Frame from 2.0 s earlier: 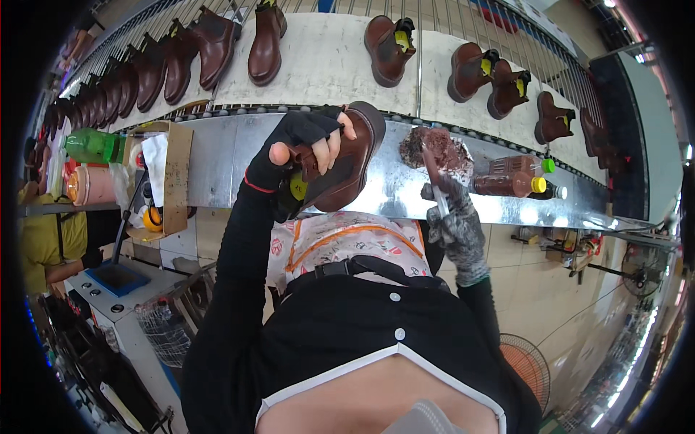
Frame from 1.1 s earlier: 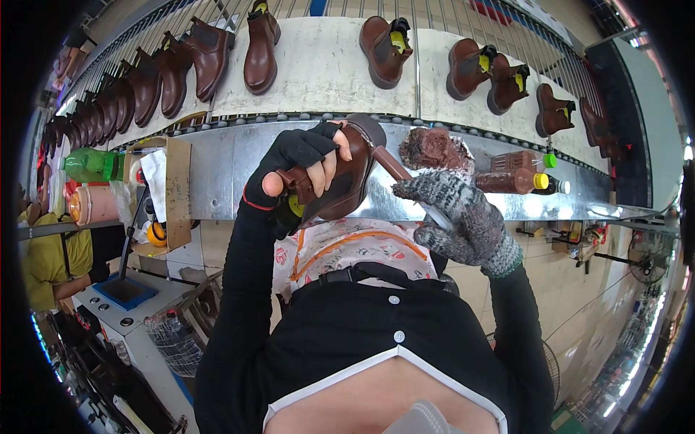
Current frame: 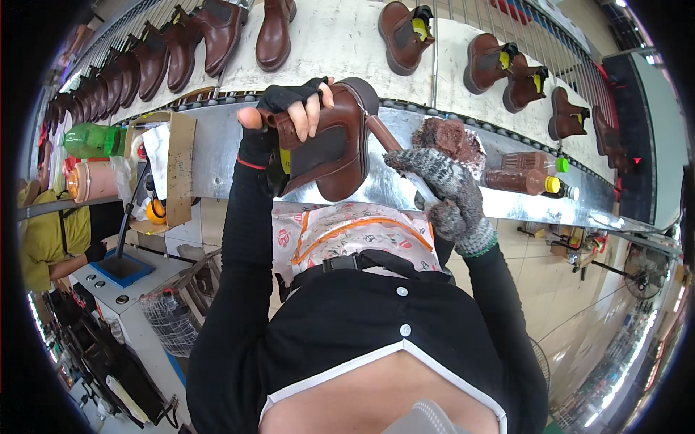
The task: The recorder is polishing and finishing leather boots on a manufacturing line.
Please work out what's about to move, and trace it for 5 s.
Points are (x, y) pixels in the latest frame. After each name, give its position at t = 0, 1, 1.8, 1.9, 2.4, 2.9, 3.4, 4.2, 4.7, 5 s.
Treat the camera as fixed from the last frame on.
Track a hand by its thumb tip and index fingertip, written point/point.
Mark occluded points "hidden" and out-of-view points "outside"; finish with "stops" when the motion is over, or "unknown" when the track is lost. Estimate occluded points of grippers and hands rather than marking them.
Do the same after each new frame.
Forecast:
brown leather ankle boot: (324, 141) (296, 123) (312, 119) (312, 117) (314, 124) (333, 148) (339, 156) (348, 152) (348, 141) (341, 112)
syringe of brown paste: (395, 152) (366, 163) (392, 177) (392, 179) (410, 167) (407, 161) (387, 167) (412, 204) (418, 208) (452, 175)
left hand: (226, 120)/(294, 142) (202, 86)/(245, 89) (247, 65)/(262, 71) (256, 69)/(258, 65) (272, 94)/(256, 86) (315, 163)/(280, 152) (318, 202)/(305, 173) (340, 193)/(333, 172) (334, 169)/(336, 156) (314, 128)/(322, 125)
right hand: (425, 209)/(401, 161) (370, 186)/(365, 162) (442, 164)/(391, 169) (447, 166)/(394, 172) (461, 161)/(410, 159) (421, 161)/(404, 152) (393, 194)/(384, 164) (427, 230)/(416, 214) (430, 241)/(421, 217) (446, 209)/(457, 174)

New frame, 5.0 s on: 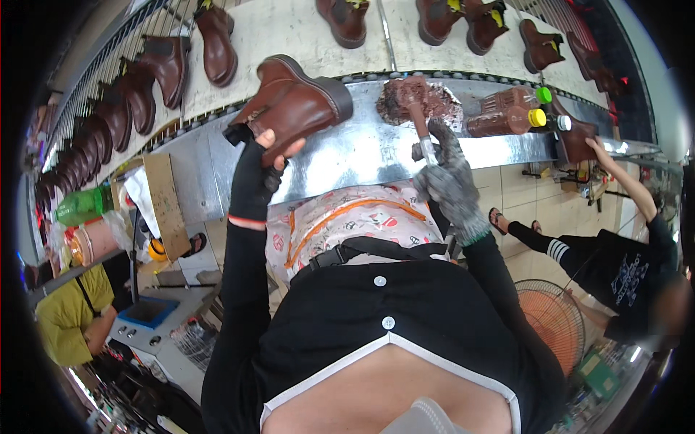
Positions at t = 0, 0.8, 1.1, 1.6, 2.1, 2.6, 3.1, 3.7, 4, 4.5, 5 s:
brown leather ankle boot: (291, 105) (308, 20) (304, 28) stops
syringe of brown paste: (424, 135) (396, 154) (388, 142) (386, 150) (386, 150) (386, 150) (388, 145) (390, 139) (411, 143) (417, 150) (368, 141)
brown leather ankle boot: (571, 136) (571, 136) (571, 136) (571, 136) (561, 143) (569, 219) (371, 137) (285, 140) (280, 142) (285, 146) (282, 148)
left hand: (267, 130)/(278, 123) (317, 36)/(286, 24) (361, 141)/(340, 103) (356, 141)/(341, 106) (361, 143)/(345, 107) (385, 144)/(371, 106) (358, 153)/(348, 129) (275, 133)/(262, 126) (264, 138)/(256, 132) (268, 148)/(265, 144) (276, 153)/(270, 148)
right hand: (424, 173)/(429, 132) (395, 177)/(395, 161) (388, 164)/(391, 147) (571, 159)/(580, 171) (560, 147)/(567, 163) (565, 225)/(590, 215) (449, 113)/(449, 92) (385, 163)/(384, 140) (406, 158)/(417, 131) (420, 155)/(427, 136) (381, 179)/(371, 140)

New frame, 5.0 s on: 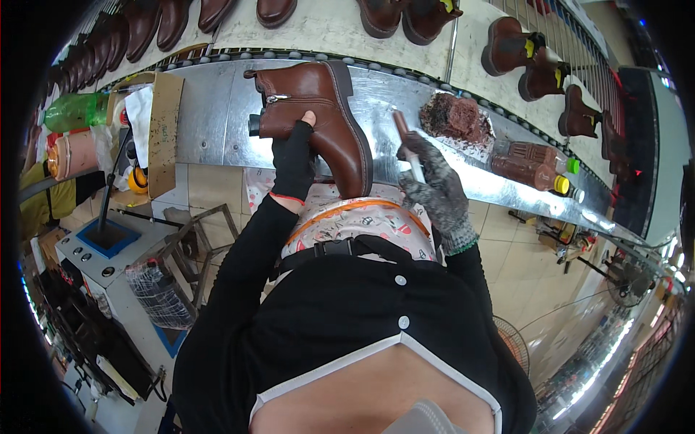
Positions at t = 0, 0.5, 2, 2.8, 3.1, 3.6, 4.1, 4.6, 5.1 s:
syringe of brown paste: (407, 142) (366, 133) (403, 138) (455, 167) (456, 164) (432, 166) (431, 175) (450, 164) (455, 165)
brown leather ankle boot: (319, 115) (316, 113) (315, 114) (328, 87) (317, 66) (309, 100) (299, 110) (304, 106) (307, 109)
left hand: (308, 117)/(300, 109) (310, 119)/(304, 111) (310, 118)/(301, 109) (305, 113)/(302, 96) (290, 94)/(287, 62) (285, 125)/(302, 103) (293, 160)/(263, 121) (289, 129)/(294, 116) (299, 164)/(279, 119)
right hand: (407, 183)/(410, 142) (377, 165)/(366, 131) (438, 157)/(405, 131) (457, 174)/(465, 159) (458, 174)/(466, 158) (418, 172)/(436, 159) (417, 184)/(431, 174) (435, 169)/(448, 155) (440, 171)/(458, 156)

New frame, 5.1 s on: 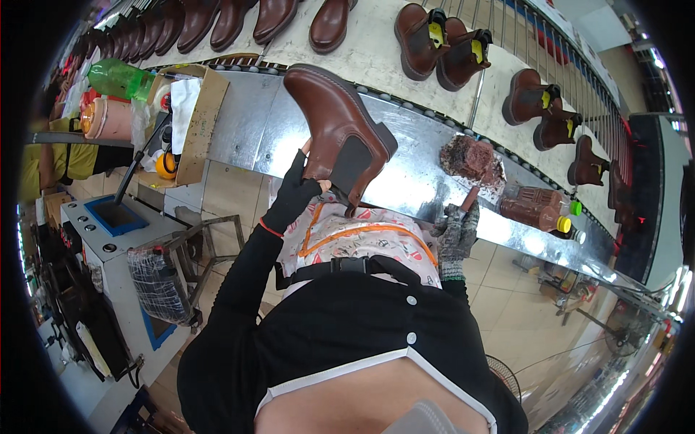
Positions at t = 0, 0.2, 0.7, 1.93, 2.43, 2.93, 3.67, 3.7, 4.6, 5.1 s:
syringe of brown paste: (467, 204) (459, 203) (458, 206) (434, 190) (404, 185) (403, 184) (459, 201) (457, 202) stops
brown leather ankle boot: (342, 132) (360, 125) (378, 117) (365, 151) (365, 150) (366, 150) (361, 143) (363, 138) (394, 27) (396, 28)
left hand: (326, 183)/(313, 137) (334, 182)/(327, 129) (347, 137)/(352, 111) (327, 155)/(333, 138) (331, 154)/(337, 138) (332, 154)/(338, 138) (334, 145)/(328, 124) (335, 139)/(329, 119) (399, 80)/(387, 40) (388, 110)/(386, 88)
right hand: (453, 208)/(470, 196) (450, 207)/(467, 197) (447, 210)/(466, 199) (430, 218)/(438, 196) (403, 223)/(404, 191) (401, 219)/(404, 187) (446, 203)/(458, 193) (445, 201)/(454, 193) (444, 202)/(445, 192) (440, 202)/(447, 192)

